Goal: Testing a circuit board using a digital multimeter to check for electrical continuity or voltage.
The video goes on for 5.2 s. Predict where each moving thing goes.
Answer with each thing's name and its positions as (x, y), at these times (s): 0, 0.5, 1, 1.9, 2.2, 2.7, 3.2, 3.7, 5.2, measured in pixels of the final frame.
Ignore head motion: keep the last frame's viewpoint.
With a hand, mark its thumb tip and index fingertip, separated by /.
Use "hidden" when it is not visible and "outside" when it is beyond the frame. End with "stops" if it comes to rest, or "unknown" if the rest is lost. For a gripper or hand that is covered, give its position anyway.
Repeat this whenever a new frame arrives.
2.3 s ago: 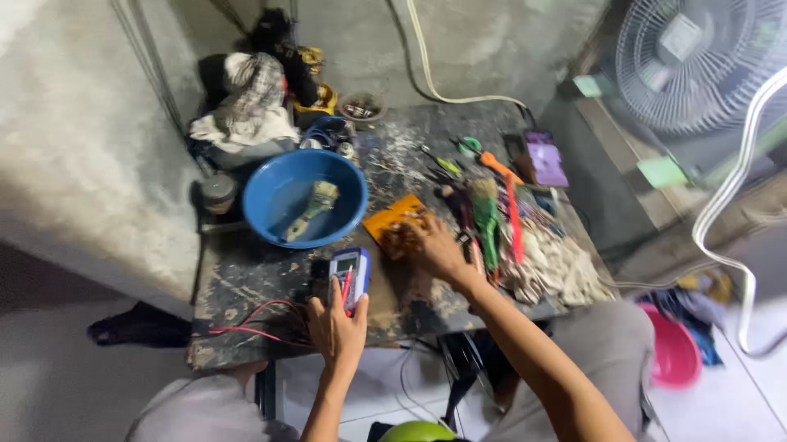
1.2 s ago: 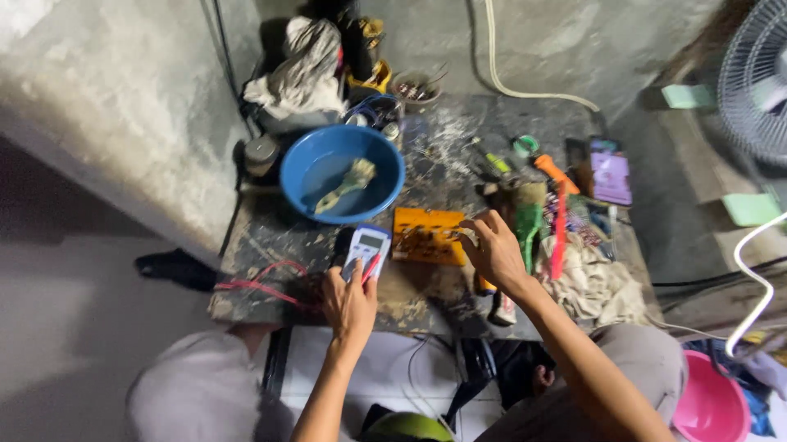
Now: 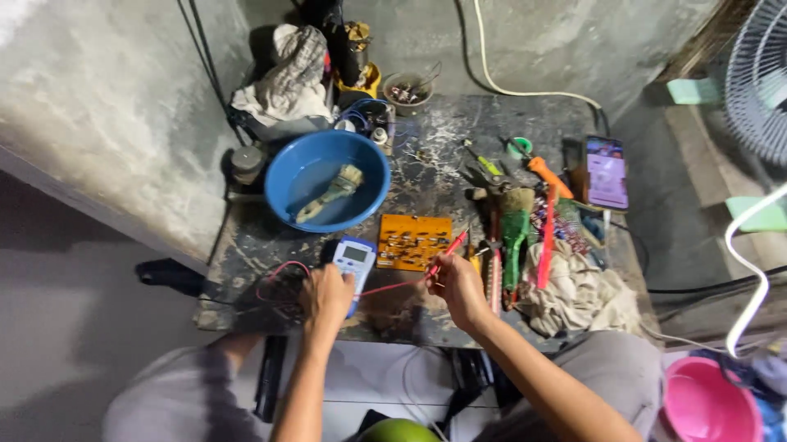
red test probe with lead: (448, 252) (453, 247) (449, 253) (458, 244) (456, 244) (456, 246) (455, 247) (453, 247) (468, 243)
left hand: (345, 275)/(340, 282) (346, 274)/(344, 282) (343, 265)/(341, 275) (355, 287)/(341, 282) (362, 278)/(354, 287) (363, 281)/(355, 286) (364, 283)/(356, 287) (362, 285)/(355, 287) (368, 325)/(361, 336)
right hand: (439, 258)/(434, 265) (444, 253)/(440, 261) (442, 258)/(438, 268) (446, 253)/(440, 262) (448, 252)/(439, 261) (448, 254)/(440, 262) (445, 256)/(438, 264) (444, 257)/(437, 264) (465, 245)/(462, 266)

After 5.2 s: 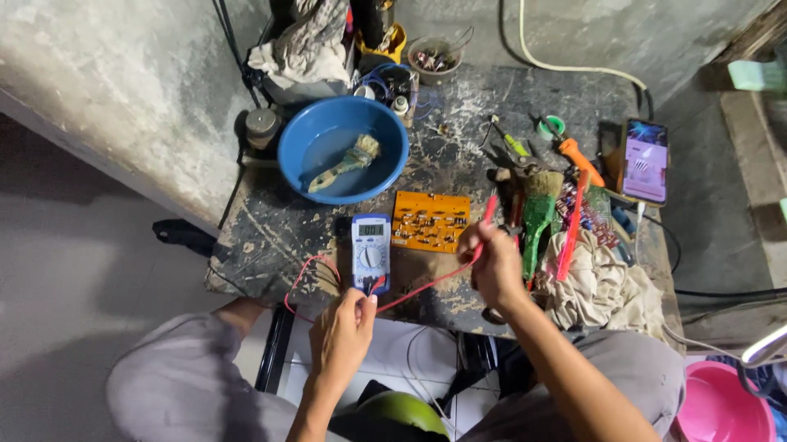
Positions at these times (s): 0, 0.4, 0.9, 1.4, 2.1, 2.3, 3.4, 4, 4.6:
red test probe with lead: (484, 225) (588, 206) (623, 193) (453, 369) (437, 318) (424, 343) (579, 224) (409, 323) (398, 378)
black test probe with lead: hidden (304, 314) (286, 397) (400, 334) (399, 338) (394, 349) (372, 337) (401, 347) (381, 268)
left hand: (373, 300)/(364, 310) (311, 310)/(306, 311) (310, 364)/(314, 353) (320, 331)/(377, 302) (419, 367)/(424, 352) (431, 363)/(427, 362) (216, 314)/(222, 326) (366, 376)/(384, 365) (376, 317)/(414, 318)
right hand: (481, 226)/(475, 248) (601, 190)/(583, 201) (628, 195)/(585, 208) (461, 402)/(458, 410) (428, 333)/(401, 324) (403, 353)/(394, 354) (565, 212)/(535, 202) (408, 313)/(378, 329) (387, 397)/(402, 415)

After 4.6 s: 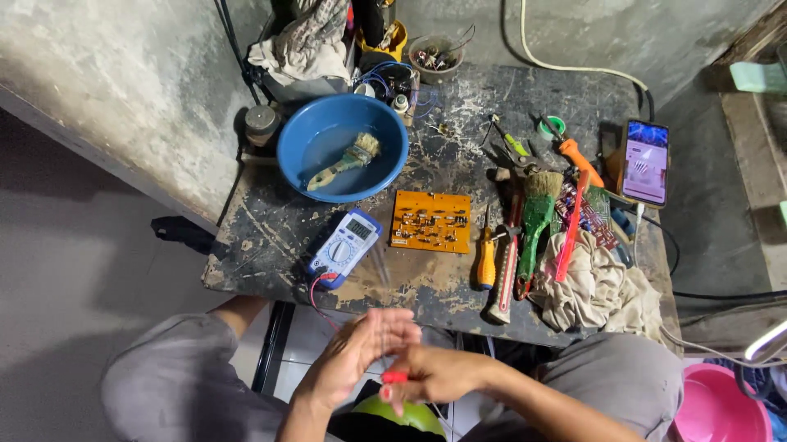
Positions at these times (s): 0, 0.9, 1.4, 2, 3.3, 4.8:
red test probe with lead: (396, 377) (471, 236) (473, 233) (459, 230) (453, 223) (450, 228)
black test probe with lead: (380, 266) (408, 243) (406, 235) (417, 228) (407, 215) (405, 215)
left hand: (375, 315)/(412, 317) (403, 260)/(407, 248) (401, 246)/(409, 240) (406, 237)/(414, 231) (399, 214)/(404, 211) (399, 214)/(402, 211)
right hand: (385, 396)/(400, 413) (468, 243)/(464, 235) (473, 245)/(469, 240) (458, 237)/(457, 236) (459, 236)/(463, 233) (456, 239)/(460, 240)

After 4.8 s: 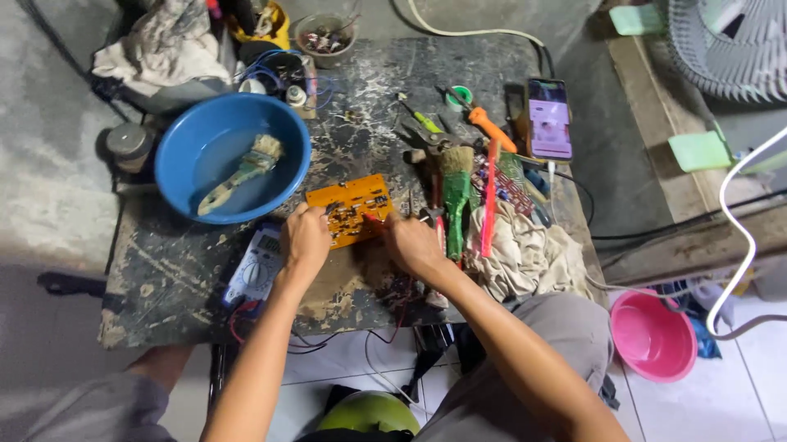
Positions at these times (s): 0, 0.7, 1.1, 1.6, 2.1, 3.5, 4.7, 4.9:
orange circuit board: (352, 210) (359, 193) stops
red test probe with lead: (376, 222) (377, 195) (394, 195) (423, 210) (387, 244) (395, 204) (388, 199) (384, 206)
black test probe with lead: (328, 216) (336, 206) (343, 206) (339, 201) (338, 202) (347, 212) (342, 209) (337, 214)
left hand: (322, 217)/(325, 212) (332, 211)/(333, 203) (339, 218)/(338, 213) (343, 214)/(337, 207) (339, 215)/(333, 206) (339, 234)/(338, 222) (332, 229)/(339, 221) (329, 231)/(333, 224)
right hand: (385, 232)/(389, 232) (385, 212)/(386, 209) (400, 203)/(403, 197) (433, 206)/(438, 209) (414, 247)/(421, 248) (397, 208)/(407, 200) (392, 206)/(401, 198) (387, 215)/(392, 204)

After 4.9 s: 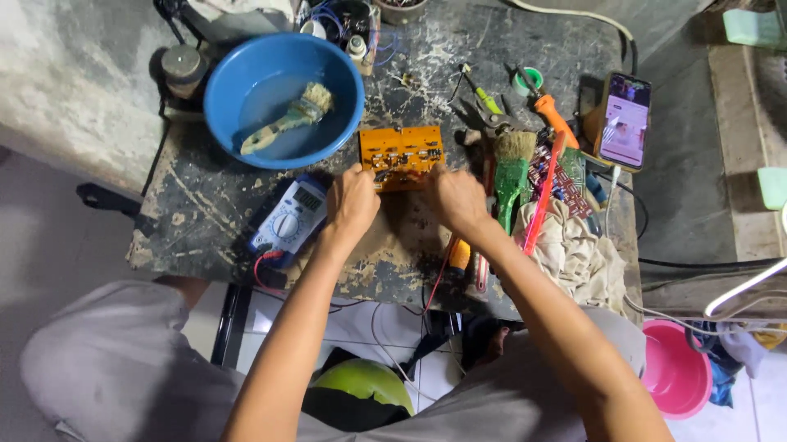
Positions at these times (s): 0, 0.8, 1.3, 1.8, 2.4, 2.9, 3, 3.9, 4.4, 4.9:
red test probe with lead: (425, 179) (422, 188) (417, 179) (431, 174) (447, 156) (451, 149) (449, 156) (433, 161) (423, 172) (425, 173)
right hand: (427, 189)/(434, 179) (421, 199)/(426, 191) (420, 189)/(430, 183) (433, 182)/(444, 174) (449, 170)/(453, 164) (455, 154)/(458, 153) (455, 165)/(461, 164) (440, 172)/(447, 174) (433, 185)/(438, 188) (432, 186)/(435, 188)

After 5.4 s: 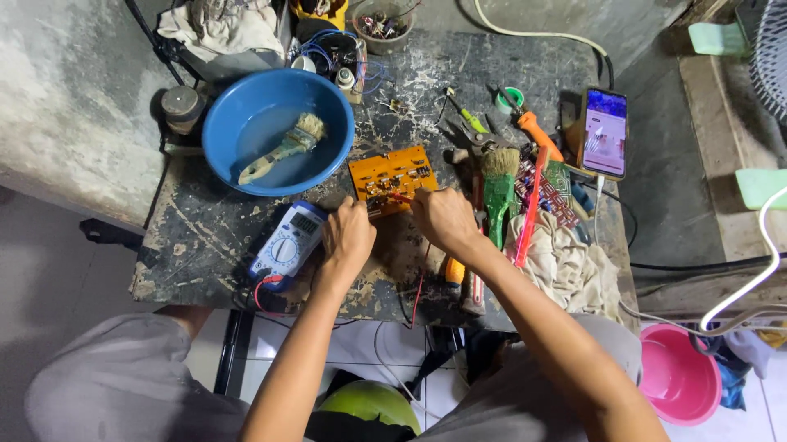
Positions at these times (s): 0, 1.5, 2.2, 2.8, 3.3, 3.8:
red test probe with lead: (403, 199) (400, 203) (413, 199) (420, 195) (412, 203) (428, 198)
left hand: (360, 222)/(361, 213) (354, 222)/(357, 217) (362, 229)/(359, 215) (380, 219)/(366, 202) stops
right hand: (413, 208)/(416, 208) (411, 216)/(415, 215) (420, 216)/(429, 217) (433, 210)/(438, 207) (421, 217)/(429, 212) (440, 212)/(449, 209)

